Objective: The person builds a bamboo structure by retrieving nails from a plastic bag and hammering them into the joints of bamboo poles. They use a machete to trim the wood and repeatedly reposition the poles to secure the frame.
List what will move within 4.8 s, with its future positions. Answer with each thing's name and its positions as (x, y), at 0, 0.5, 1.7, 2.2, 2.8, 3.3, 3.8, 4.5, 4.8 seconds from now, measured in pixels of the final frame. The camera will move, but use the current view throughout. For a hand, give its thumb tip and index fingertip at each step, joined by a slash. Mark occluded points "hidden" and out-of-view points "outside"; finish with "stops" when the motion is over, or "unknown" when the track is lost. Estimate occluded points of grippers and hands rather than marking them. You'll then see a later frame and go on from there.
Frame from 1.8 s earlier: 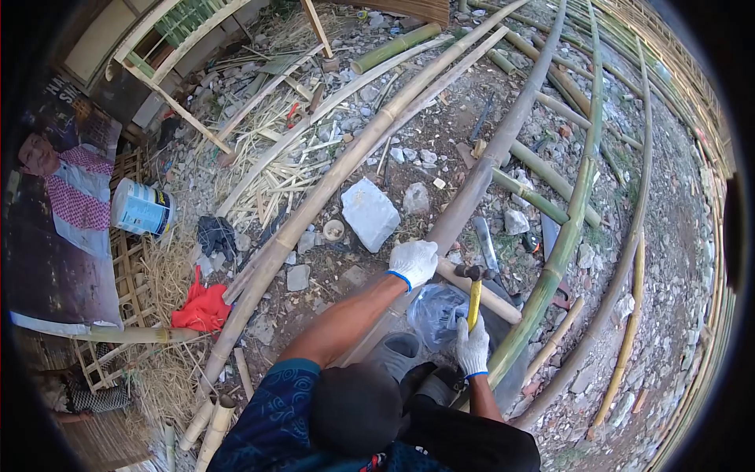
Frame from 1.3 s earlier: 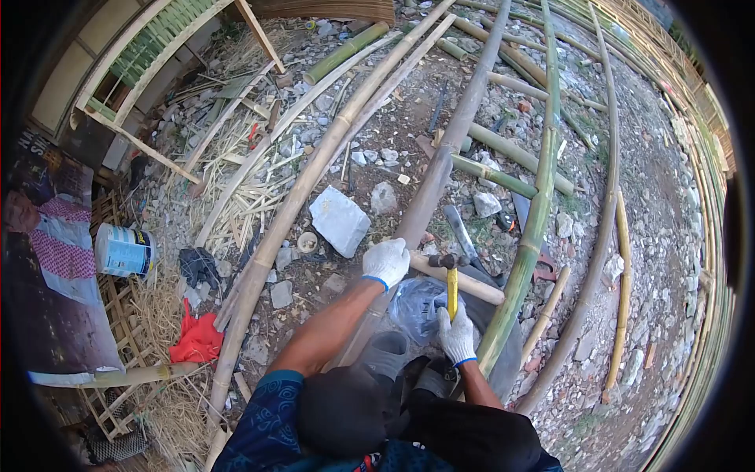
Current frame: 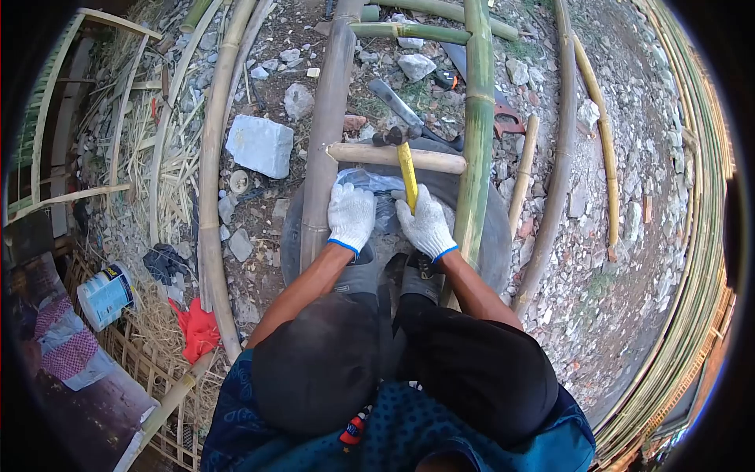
yellow-handled hammer: (408, 177) (415, 184) (439, 191) (503, 146) (542, 143) (514, 26) (503, 25) (515, 17) (501, 16)
left hand: (372, 202)/(365, 203) (373, 201)/(371, 202) (366, 198)/(359, 194) (403, 78)/(407, 74) (475, 33)/(473, 33) (478, 31)/(474, 31) (478, 34)/(476, 35) (492, 62)/(450, 51) (496, 66)/(471, 69)
right hand: (401, 203)/(410, 194) (405, 214)/(413, 205) (419, 218)/(433, 213) (483, 164)/(484, 161) (530, 163)/(538, 165) (520, 61)/(531, 30) (513, 67)/(518, 33) (522, 56)/(529, 22) (511, 56)/(514, 22)

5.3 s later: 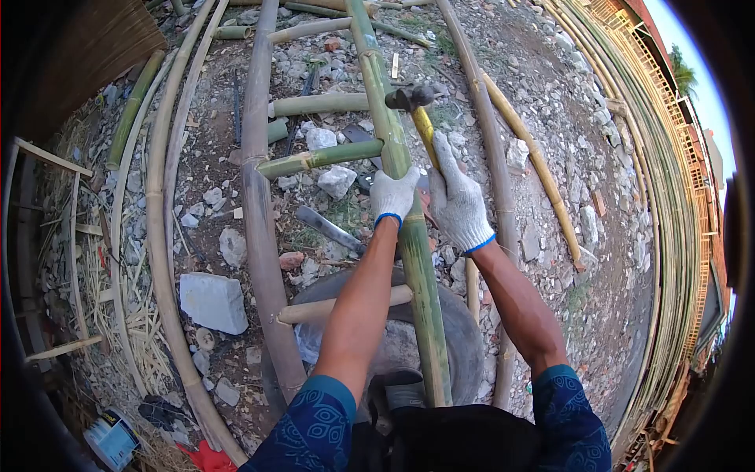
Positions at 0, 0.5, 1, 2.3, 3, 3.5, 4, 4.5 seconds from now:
yellow-handled hammer: (426, 132) (402, 131) (402, 134) (435, 253) (427, 260) (361, 231) (321, 186) (263, 161)
left hand: (415, 171)/(398, 178) (417, 163)/(395, 172) (420, 172)/(391, 181) (342, 335)/(337, 334) (301, 346)/(295, 344) (239, 199)/(242, 192) (242, 166)/(242, 162) (245, 167)/(245, 163)
right hand: (431, 177)/(430, 135) (427, 178)/(418, 139) (428, 173)/(418, 137) (433, 279)/(439, 256) (422, 289)/(429, 261) (360, 260)/(367, 235) (325, 211)/(330, 184) (287, 190)/(278, 152)

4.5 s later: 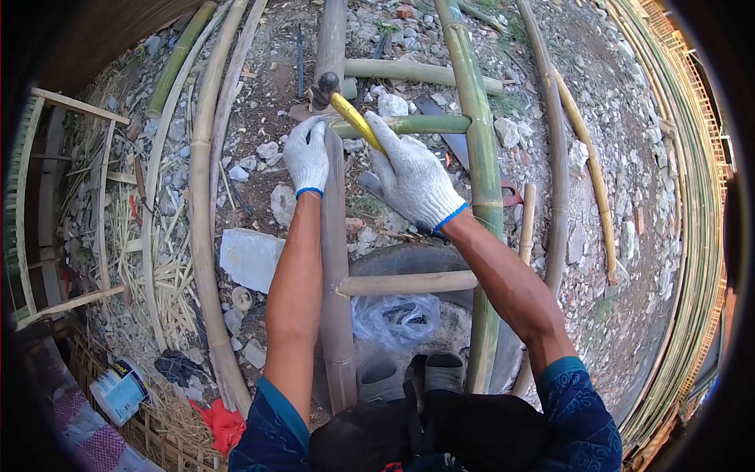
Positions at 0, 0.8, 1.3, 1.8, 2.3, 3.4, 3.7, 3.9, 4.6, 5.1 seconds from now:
yellow-handled hammer: (355, 120) (352, 120) (336, 109) (354, 125) (409, 157) (516, 329) (505, 328) (505, 327) (506, 325) (449, 324)
left hand: (319, 124)/(318, 119) (321, 124)/(324, 120) (348, 153)/(314, 152) (348, 159)/(317, 158) (347, 159)/(312, 154) (335, 287)/(325, 291) (336, 286)/(328, 294) (335, 284)/(330, 292) (330, 292)/(324, 290) (355, 321)/(313, 298)
right hand: (378, 156)/(374, 113) (372, 152)/(371, 116) (363, 137)/(358, 103) (365, 152)/(372, 137) (420, 189)/(430, 186) (491, 348)/(501, 346) (480, 350)/(496, 345) (480, 350)/(498, 344) (481, 349)/(496, 345) (457, 339)/(456, 317)

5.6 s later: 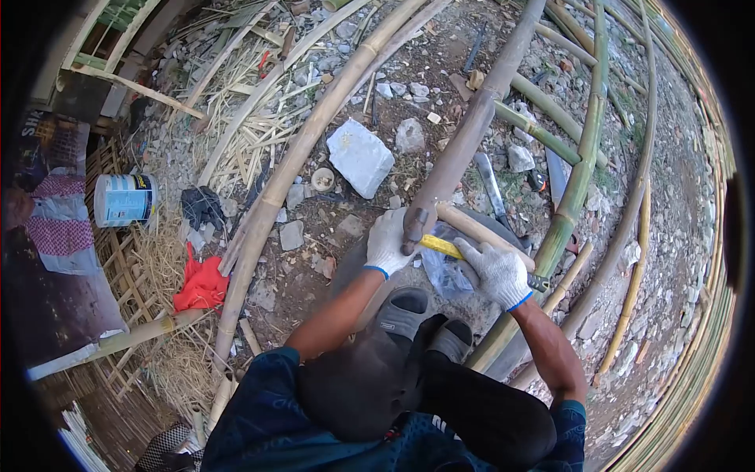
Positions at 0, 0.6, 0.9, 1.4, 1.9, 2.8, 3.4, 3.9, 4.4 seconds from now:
yellow-handled hammer: (444, 247) (436, 238) (444, 175) (391, 171) (460, 182) (572, 346) (578, 345) (567, 283) (466, 250)
machete with dark handle: (493, 191) (493, 191) (493, 191) (493, 191) (493, 191) (480, 195) (502, 180) (483, 201) (407, 204)
left hand: (422, 241)/(405, 214) (426, 241)/(407, 214) (429, 237)/(404, 210) (428, 236)/(405, 211) (426, 233)/(405, 204) (504, 213)/(486, 209) (522, 195)/(516, 202) (468, 240)/(461, 252) (403, 257)/(401, 249)
right hand: (466, 264)/(460, 242) (454, 258)/(455, 239) (472, 175)/(468, 168) (426, 167)/(421, 163) (483, 200)/(488, 187) (562, 353)/(556, 356) (570, 350)/(561, 353) (557, 291)/(550, 295) (458, 259)/(460, 254)

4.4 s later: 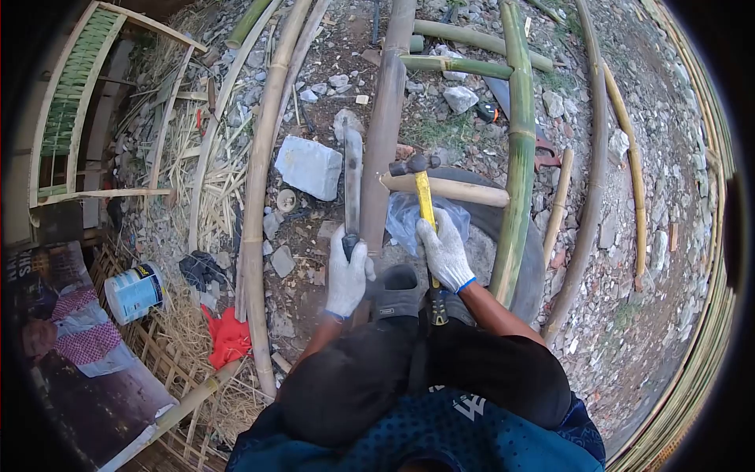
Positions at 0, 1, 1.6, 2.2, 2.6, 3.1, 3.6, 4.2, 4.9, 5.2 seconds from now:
yellow-handled hammer: (426, 210) (435, 206) (421, 209) (434, 202) (429, 202) (419, 206) (414, 216) (412, 197) (424, 187) (417, 199)
machete with dark handle: (353, 191) (351, 199) (368, 216) (372, 202) (372, 198) (369, 197) (356, 179) (352, 177) (363, 190) (363, 192)
left hand: (361, 242)/(358, 235) (355, 239)/(355, 226) (374, 243)/(377, 247) (401, 244)/(381, 242) (402, 243)/(377, 235) (393, 243)/(376, 235) (325, 201)/(326, 192) (328, 184)/(325, 176) (350, 223)/(343, 229) (357, 226)/(354, 235)
right hand: (420, 222)/(423, 216) (433, 217)/(429, 211) (420, 221)/(417, 222) (430, 215)/(437, 191) (427, 218)/(430, 194) (420, 225)/(425, 199) (436, 223)/(430, 208) (436, 201)/(428, 187) (429, 203)/(426, 204) (420, 203)/(408, 215)

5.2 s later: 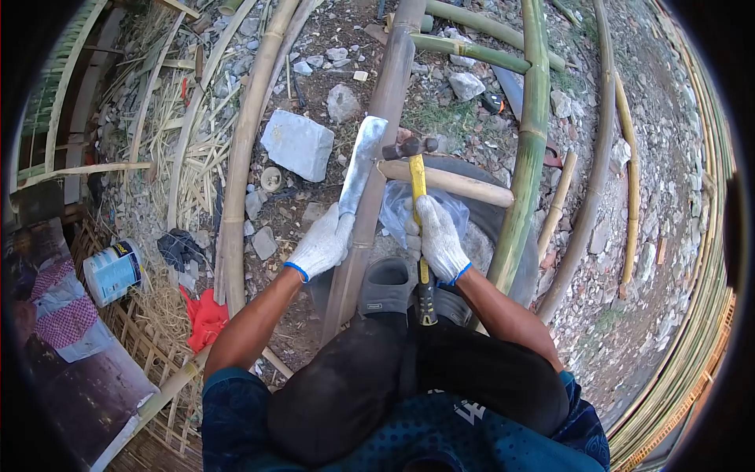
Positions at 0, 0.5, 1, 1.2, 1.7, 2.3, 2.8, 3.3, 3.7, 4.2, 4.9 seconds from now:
yellow-handled hammer: (419, 192) (409, 204) (347, 237) (325, 240) (330, 248) (330, 254) (323, 259) (322, 266) (333, 253) (415, 203) (541, 176)
machete with dark handle: (356, 177) (359, 178) (292, 156) (262, 173) (275, 183) (281, 184) (272, 184) (280, 182) (292, 161) (390, 103) (448, 108)
left hand: (350, 216)/(345, 225) (364, 216)/(363, 227) (341, 198)/(346, 205) (310, 206)/(311, 210) (319, 220)/(325, 228) (322, 222)/(326, 228) (313, 225)/(316, 231) (318, 236)/(319, 239) (333, 222)/(332, 224) (415, 165)/(408, 173) (449, 127)/(429, 129)
right hand: (422, 197)/(407, 208) (413, 201)/(398, 214) (366, 236)/(358, 222) (374, 164)/(380, 157) (373, 166)/(383, 167) (370, 154)/(384, 164) (373, 165)/(387, 171) (372, 155)/(386, 163) (626, 68)/(608, 67) (416, 238)/(426, 231) (525, 189)/(523, 200)

